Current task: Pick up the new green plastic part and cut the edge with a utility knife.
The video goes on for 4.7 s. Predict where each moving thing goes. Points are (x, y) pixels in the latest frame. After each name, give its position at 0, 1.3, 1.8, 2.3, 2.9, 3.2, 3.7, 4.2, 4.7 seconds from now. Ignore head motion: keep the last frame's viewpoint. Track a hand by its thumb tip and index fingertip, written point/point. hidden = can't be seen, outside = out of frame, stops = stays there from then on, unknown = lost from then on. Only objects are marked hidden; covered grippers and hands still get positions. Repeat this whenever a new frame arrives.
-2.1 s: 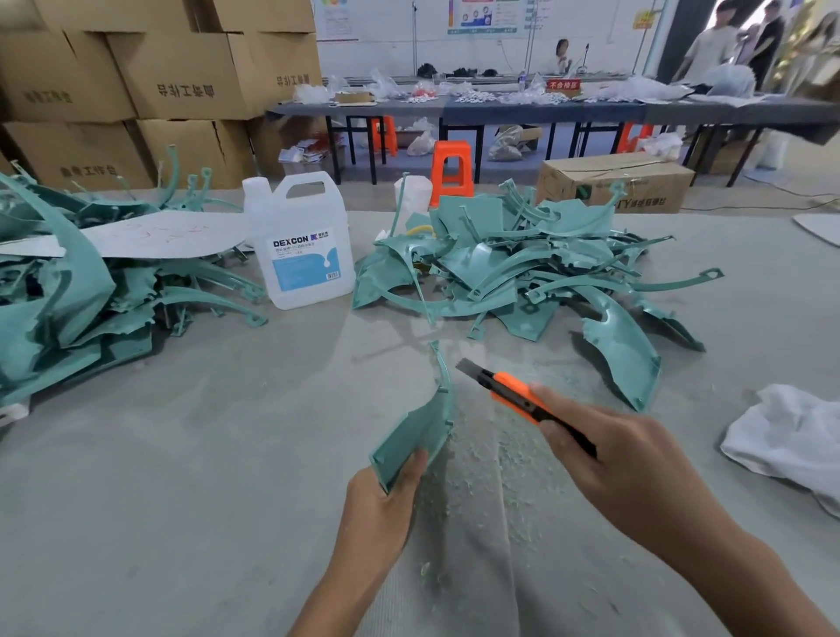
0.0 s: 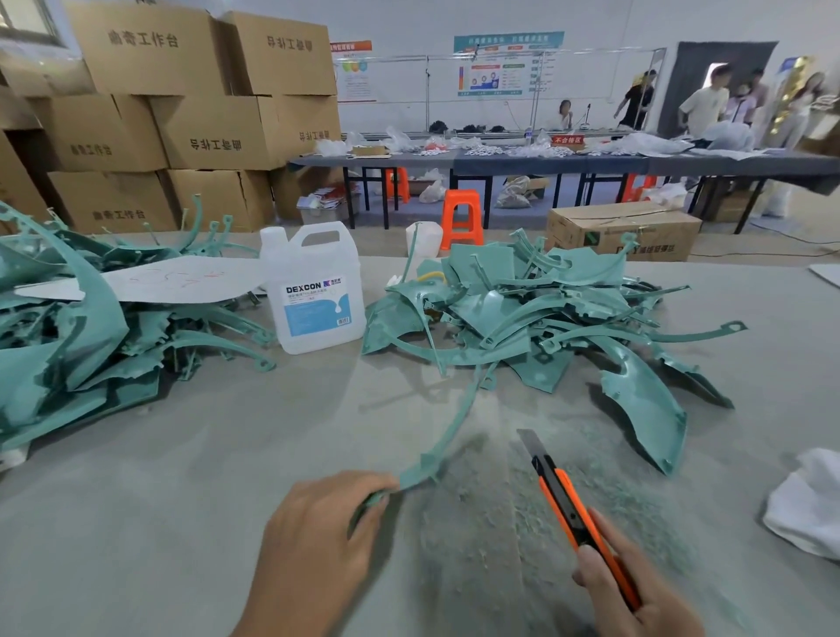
green curved plastic part: (420, 470) (409, 509) (409, 519) (415, 513) (422, 509) (422, 510) (436, 532) (467, 544) (470, 546)
orange and black utility knife: (572, 512) (525, 563) (521, 574) (530, 559) (523, 578) (519, 574) (532, 560) (535, 553) (552, 536)
left hand: (393, 502)/(401, 490) (432, 568)/(400, 483) (423, 578)/(401, 491) (431, 575)/(415, 501) (441, 581)/(411, 510) (447, 577)/(412, 513) (473, 595)/(413, 535) (509, 595)/(447, 508) (510, 595)/(446, 504)
right hand: (573, 544)/(585, 507) (525, 625)/(529, 579) (525, 629)/(525, 582) (532, 603)/(539, 575) (526, 620)/(529, 595) (530, 620)/(529, 587) (539, 605)/(544, 575) (534, 592)/(542, 562) (564, 567)/(567, 550)

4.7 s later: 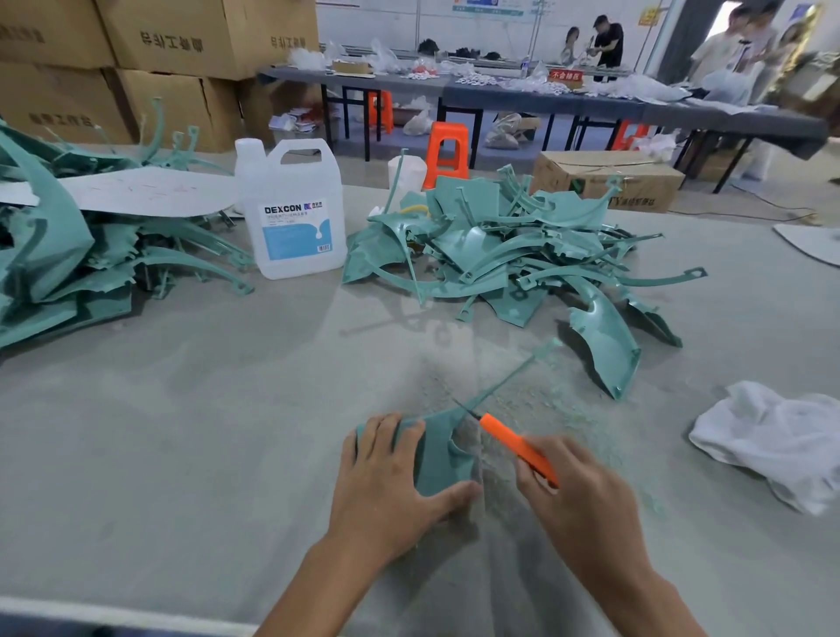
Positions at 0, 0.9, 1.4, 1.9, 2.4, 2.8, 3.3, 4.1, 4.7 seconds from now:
green curved plastic part: (440, 449) (440, 448) (440, 446) (440, 448) (382, 446) (277, 474) (278, 432) (319, 401) (315, 403)
orange and black utility knife: (512, 441) (581, 397) (565, 406) (581, 377) (579, 416) (556, 423) (544, 427) (521, 447) (522, 444)
left hand: (472, 485)/(420, 417) (473, 482)/(421, 417) (474, 481)/(423, 418) (474, 483)/(424, 422) (404, 487)/(373, 425) (411, 416)/(410, 389) (426, 399)/(418, 409) (434, 412)/(433, 423) (433, 415)/(432, 425)
right hand: (520, 466)/(523, 452) (589, 427)/(599, 407) (564, 433)/(575, 414) (587, 389)/(602, 391) (590, 454)/(592, 432) (558, 455)/(565, 442) (548, 463)/(554, 449) (521, 472)/(532, 451) (527, 468)/(536, 449)

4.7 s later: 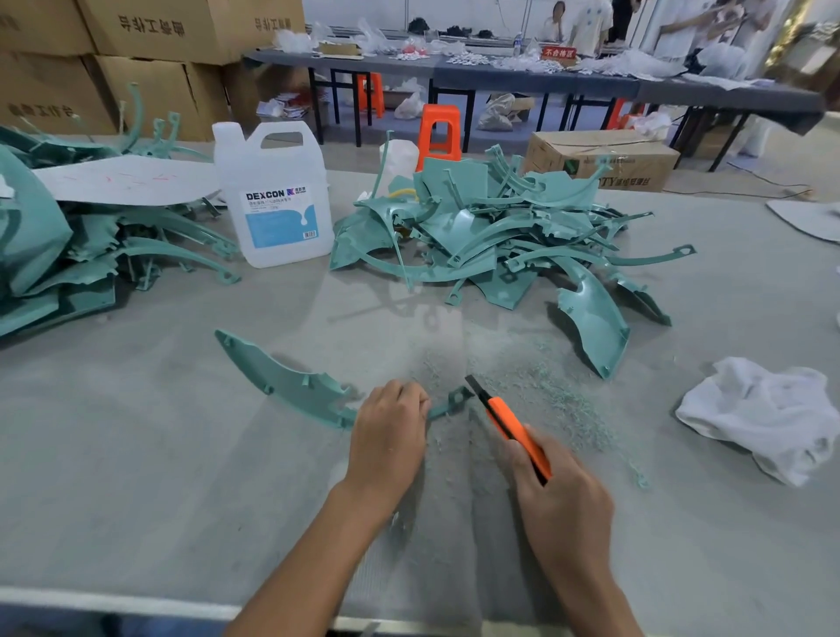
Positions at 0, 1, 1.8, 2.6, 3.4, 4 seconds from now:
green curved plastic part: (302, 390) (306, 383) (310, 400) (396, 398) (402, 404) (409, 399)
orange and black utility knife: (509, 424) (507, 419) (536, 410) (546, 406) (488, 425) (500, 364)
left hand: (421, 398)/(421, 408) (435, 396)/(429, 401) (441, 349)/(444, 341) (346, 402)/(334, 381) (382, 436)/(389, 382) (378, 433)/(389, 384)
right hand: (514, 448)/(524, 429) (510, 435)/(516, 422) (542, 427)/(544, 415) (554, 427)/(556, 417) (501, 448)/(499, 435) (502, 374)/(525, 404)

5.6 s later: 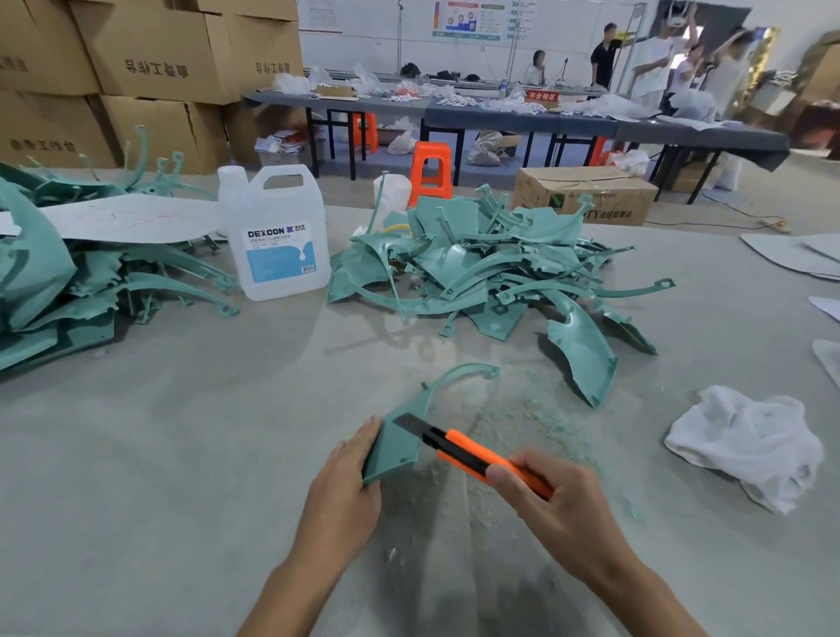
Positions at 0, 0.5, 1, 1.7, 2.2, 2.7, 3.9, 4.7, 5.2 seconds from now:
green curved plastic part: (398, 440) (401, 431) (398, 427) (383, 408) (389, 415) (322, 363) (397, 403) stops
orange and black utility knife: (472, 456) (550, 391) (534, 380) (532, 383) (502, 385) (538, 397) (454, 466) (464, 467) (510, 431)
left hand: (358, 475)/(375, 414) (368, 467)/(375, 412) (366, 468)/(375, 415) (366, 445)/(373, 462) (367, 455)/(365, 478) (303, 373)/(293, 356) (357, 352)/(355, 394) stops
right hand: (498, 471)/(504, 481) (556, 393)/(576, 423) (541, 390)/(560, 423) (542, 395)/(556, 427) (513, 398)/(524, 422) (548, 408)/(553, 444) (459, 476)/(479, 502) (472, 469)/(480, 505) (519, 425)/(499, 448)

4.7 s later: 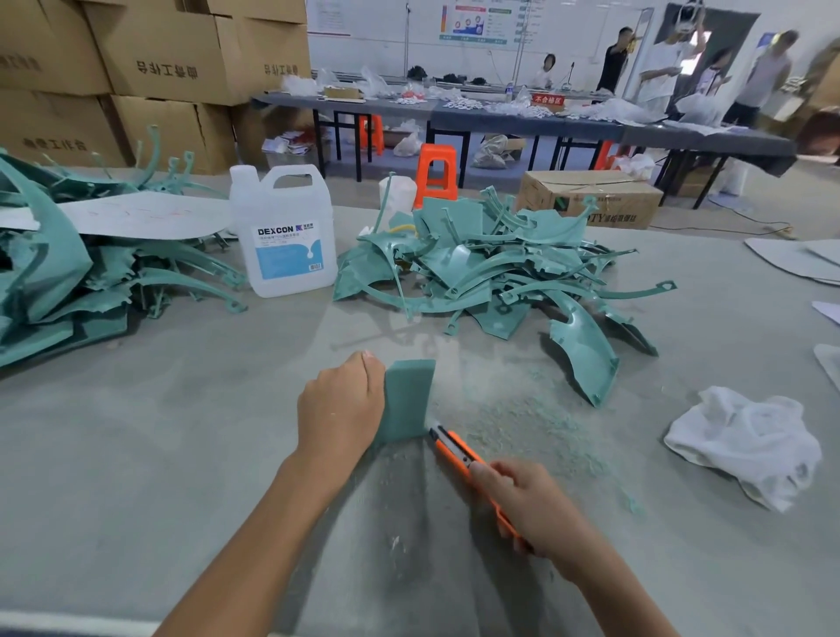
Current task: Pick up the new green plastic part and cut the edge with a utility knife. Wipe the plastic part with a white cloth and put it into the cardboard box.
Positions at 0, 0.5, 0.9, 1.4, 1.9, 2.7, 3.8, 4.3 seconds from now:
green curved plastic part: (406, 398) (405, 397) (407, 399) (390, 396) (386, 381) (396, 442) (449, 409) (411, 364)
orange and black utility knife: (466, 460) (512, 424) (501, 419) (520, 433) (523, 420) (560, 483) stops
white cloth: (745, 443) (745, 443) (745, 443) (745, 443) (745, 443) (749, 432) (487, 339) (514, 394)
left hand: (362, 350)/(360, 389) (364, 351)/(360, 389) (369, 354)/(365, 393) (353, 406)/(352, 401) (349, 410)/(372, 381) (355, 465)/(341, 431) (408, 467)/(424, 428) (329, 420)/(339, 367)
right hand: (474, 462)/(482, 496) (521, 418)/(501, 441) (510, 413)/(485, 433) (533, 449)/(522, 449) (537, 436)/(529, 439) (717, 451)/(758, 441) (495, 344)/(508, 307) (532, 377)/(513, 394)

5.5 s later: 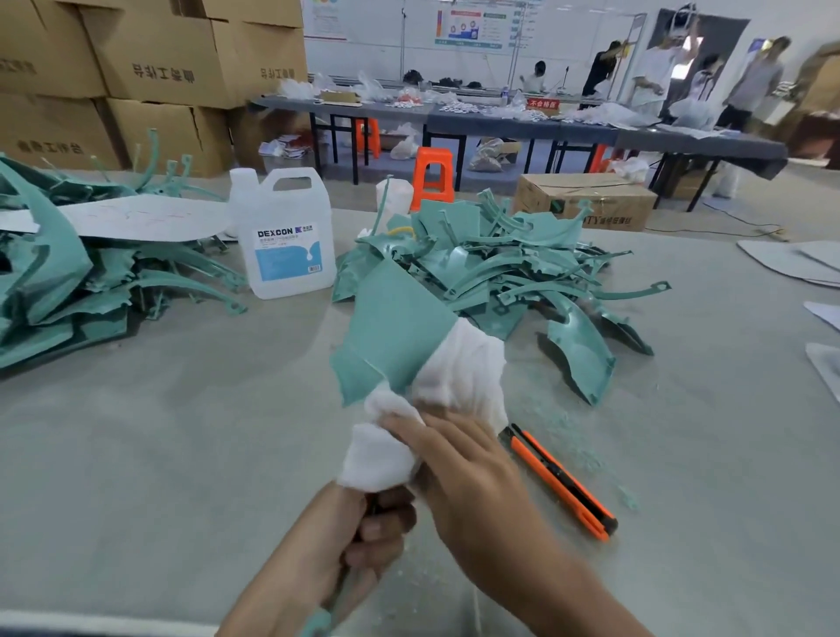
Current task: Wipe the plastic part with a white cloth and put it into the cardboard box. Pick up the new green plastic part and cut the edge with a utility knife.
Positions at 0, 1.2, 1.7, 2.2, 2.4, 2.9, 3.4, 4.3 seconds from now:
green curved plastic part: (387, 335) hidden outside hidden hidden hidden hidden hidden
orange and black utility knife: (559, 481) hidden hidden hidden (556, 455) (553, 455) (558, 452) (572, 439)
white cloth: (433, 401) hidden hidden (686, 439) stops
green curved plastic part: (617, 323) (617, 323) (617, 323) (617, 323) (617, 323) (608, 309) (422, 343) (414, 346)

